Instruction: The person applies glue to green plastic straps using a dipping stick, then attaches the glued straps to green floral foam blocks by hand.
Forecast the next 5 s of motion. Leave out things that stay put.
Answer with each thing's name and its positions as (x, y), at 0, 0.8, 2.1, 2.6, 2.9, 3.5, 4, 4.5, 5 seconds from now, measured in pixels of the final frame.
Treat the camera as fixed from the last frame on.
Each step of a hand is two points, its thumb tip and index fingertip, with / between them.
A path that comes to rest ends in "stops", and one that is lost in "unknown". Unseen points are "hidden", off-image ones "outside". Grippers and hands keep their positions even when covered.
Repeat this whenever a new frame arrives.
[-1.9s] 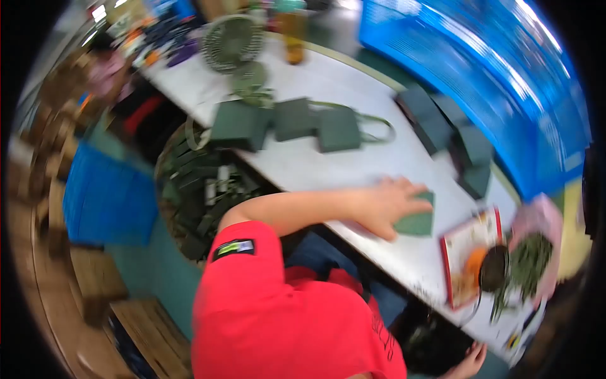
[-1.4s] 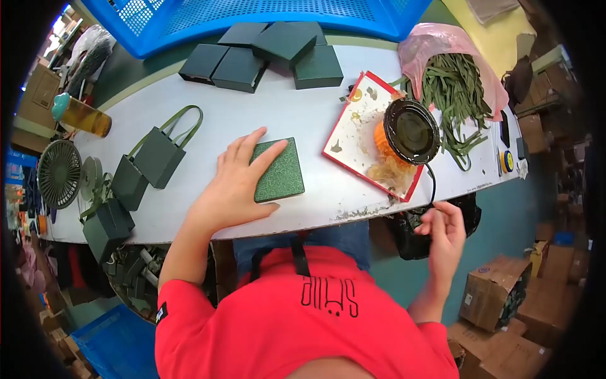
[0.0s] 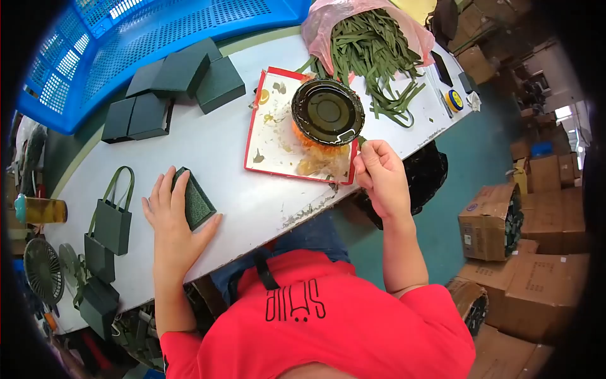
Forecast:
dark green box: (192, 200) (195, 200) (232, 229) (226, 225) (237, 225) (231, 210) (233, 218) (214, 220) (245, 219)
green strap: (362, 147) (354, 143) (259, 244) (256, 240) (259, 236) (266, 224) (297, 216) (300, 205) (304, 188)
left hand: (211, 218)/(188, 178) (208, 219)/(189, 176) (247, 261)/(229, 188) (245, 248)/(224, 188) (244, 247)/(237, 191) (254, 237)/(216, 171) (253, 247)/(218, 182) (227, 248)/(195, 183) (261, 250)/(237, 184)
right hand: (363, 144)/(358, 149) (354, 137)/(361, 147) (255, 245)/(269, 246) (255, 230)/(258, 242) (246, 235)/(257, 244) (275, 259)/(277, 280) (349, 189)/(331, 180) (375, 168)/(364, 162) (381, 159)/(358, 148)

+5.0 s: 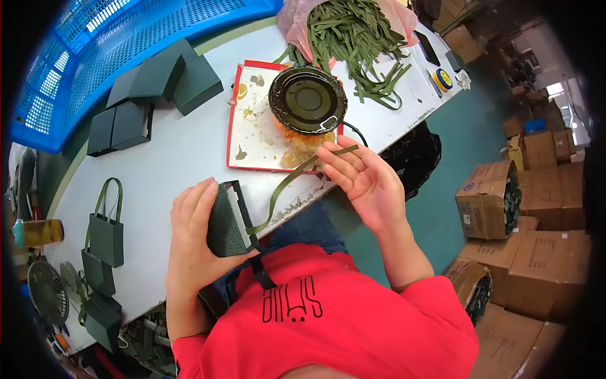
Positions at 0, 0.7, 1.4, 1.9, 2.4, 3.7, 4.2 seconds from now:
dark green box: (229, 220) (246, 224) (256, 225) (245, 221) (247, 237) (255, 241) (179, 211)
green strap: (287, 182) (304, 202) (310, 199) (321, 211) (301, 248) (286, 247) (229, 179)
left hand: (250, 250)/(216, 185) (265, 254)/(243, 192) (272, 253)/(260, 195) (264, 251)/(241, 186) (263, 263)/(245, 195) (263, 263)/(259, 207) (202, 230)/(173, 185)
right hand: (367, 145)/(341, 135) (336, 141)/(330, 146) (335, 124)/(340, 137) (342, 136)/(344, 147) (270, 212)/(281, 216) (270, 216)/(279, 217) (367, 131)/(366, 130)

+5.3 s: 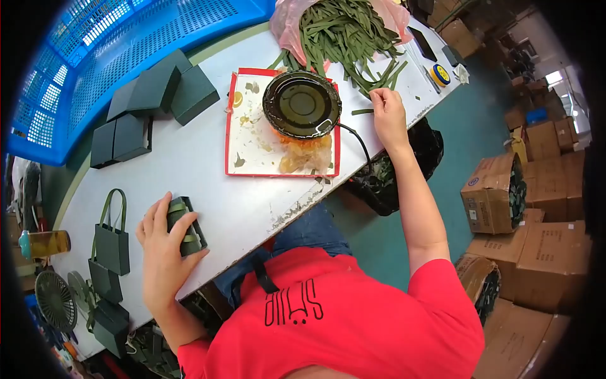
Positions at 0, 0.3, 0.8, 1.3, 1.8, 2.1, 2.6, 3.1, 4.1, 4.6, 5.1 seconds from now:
dark green box: (186, 227) (187, 225) (187, 224) (191, 224) (191, 224) (191, 225) (207, 231) (217, 237) (221, 226) (208, 235) (236, 233)
green strap: (185, 235) (187, 232) (188, 233) (192, 234) (193, 234) (193, 235) (206, 250) (216, 252) (223, 247) (200, 256) (230, 256)
green strap: (367, 110) (381, 119) (412, 126) (330, 158) (330, 162) (330, 165) (268, 227) (248, 251) (261, 235) (281, 218) (307, 203)
left hand: (200, 255)/(191, 220) (201, 248)/(188, 209) (202, 247)/(188, 208) (209, 247)/(195, 210) (207, 248)/(193, 209) (206, 248)/(193, 209) (233, 258)/(196, 195) (241, 266)/(211, 197) (247, 252)/(207, 185) (235, 263)/(190, 201) (254, 262)/(226, 201)
right hand: (374, 93)/(373, 93) (381, 81)/(374, 84) (428, 109)/(422, 104) (333, 135)/(332, 146) (330, 129)/(335, 144) (330, 129)/(335, 142) (270, 226)/(277, 232) (244, 249)/(260, 253) (266, 254)/(255, 259) (349, 166)/(334, 159) (336, 141)/(332, 147)

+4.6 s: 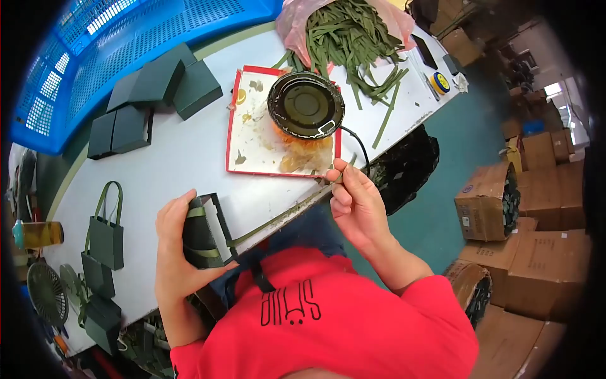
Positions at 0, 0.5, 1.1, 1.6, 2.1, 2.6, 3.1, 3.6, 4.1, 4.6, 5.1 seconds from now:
dark green box: (207, 231) (237, 230) (257, 230) (245, 230) (245, 240) (250, 243) (258, 243) (232, 239) (240, 247) (191, 221) (97, 235)
green strap: (199, 252) (231, 253) (256, 253) (244, 251) (245, 259) (245, 264) (239, 260) (232, 259) (241, 265) (185, 236) (104, 237)
green strap: (282, 216) (309, 202) (317, 196) (320, 216) (296, 254) (279, 257) (281, 257) (277, 244) (277, 253) (250, 198) (119, 182)
left hand: (234, 260)/(191, 196) (253, 260)/(229, 197) (269, 258)/(263, 204) (260, 256)/(243, 196) (261, 268)/(243, 200) (257, 265)/(252, 211) (262, 273)/(261, 204) (250, 266)/(231, 202) (253, 272)/(244, 216) (213, 247)/(185, 194) (121, 238)/(71, 216)
right hand: (351, 168)/(336, 160) (339, 143)/(335, 148) (335, 128)/(340, 142) (336, 153)/(337, 160) (267, 216)/(277, 223) (269, 223)/(274, 231) (277, 226)/(280, 232) (268, 214)/(267, 221) (256, 220)/(261, 226) (380, 146)/(378, 141) (386, 139)/(386, 136)

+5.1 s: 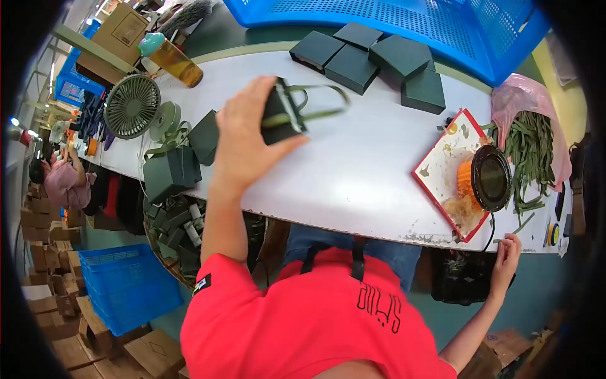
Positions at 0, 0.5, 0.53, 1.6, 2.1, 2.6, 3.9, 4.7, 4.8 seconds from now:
dark green box: (279, 114) (242, 121) stops
dark green box: (316, 50) (316, 50) (316, 50) (363, 144) (375, 175) (375, 186) (387, 204) (391, 217) (390, 214)
green strap: (276, 120) (271, 90) stops
green strap: (341, 99) (297, 99) stops
green strap: (519, 228) (514, 248) (514, 247) (489, 255) (493, 242) (477, 232) (420, 244) (396, 240) (401, 239)
left hand: (295, 137)/(272, 76) (293, 104)/(282, 63) (302, 99)/(294, 59) (339, 162)/(358, 126) (372, 206)/(400, 148) (373, 216)/(400, 160) (380, 234)/(419, 173) (379, 239)/(420, 193) (380, 235)/(421, 189)
right hand: (503, 244)/(504, 242) (527, 260)/(526, 252) (527, 260)/(526, 252) (501, 266)/(500, 259) (491, 245)/(485, 246) (494, 215)/(487, 220) (419, 238)/(418, 245) (390, 233)/(394, 248) (391, 233)/(391, 242)

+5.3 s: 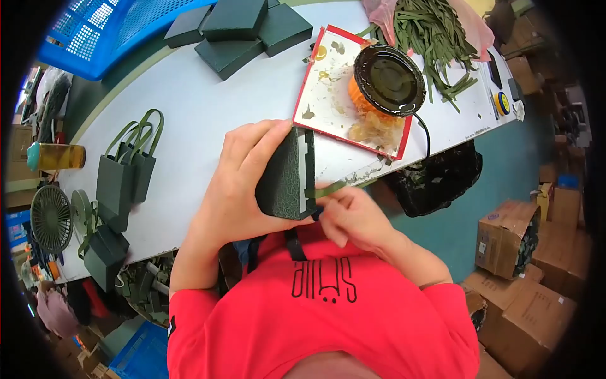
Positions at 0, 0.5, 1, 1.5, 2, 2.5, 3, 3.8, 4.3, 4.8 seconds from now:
dark green box: (286, 173) (252, 173) (283, 175) (312, 183) (313, 183) (305, 186) (308, 193) (300, 191) (309, 197) (293, 182)
green strap: (329, 190) (346, 177) (361, 176) (371, 174) (382, 176) (374, 203) (351, 221) (348, 195) (334, 215) (333, 167)
left hand: (303, 209)/(290, 124) (265, 212)/(240, 129) (294, 214)/(282, 132) (315, 222)/(319, 138) (319, 221)/(321, 142) (312, 224)/(316, 137) (312, 231)/(325, 145) (304, 224)/(315, 147) (308, 226)/(325, 156) (301, 215)/(302, 137)
right hand: (323, 199)/(300, 196) (399, 163)/(382, 151) (419, 137)/(408, 136) (412, 116)/(403, 126) (411, 113)/(412, 126) (379, 162)/(379, 169) (334, 175)/(342, 183) (356, 160)/(344, 162) (334, 170)/(330, 181) (327, 191)/(324, 193)

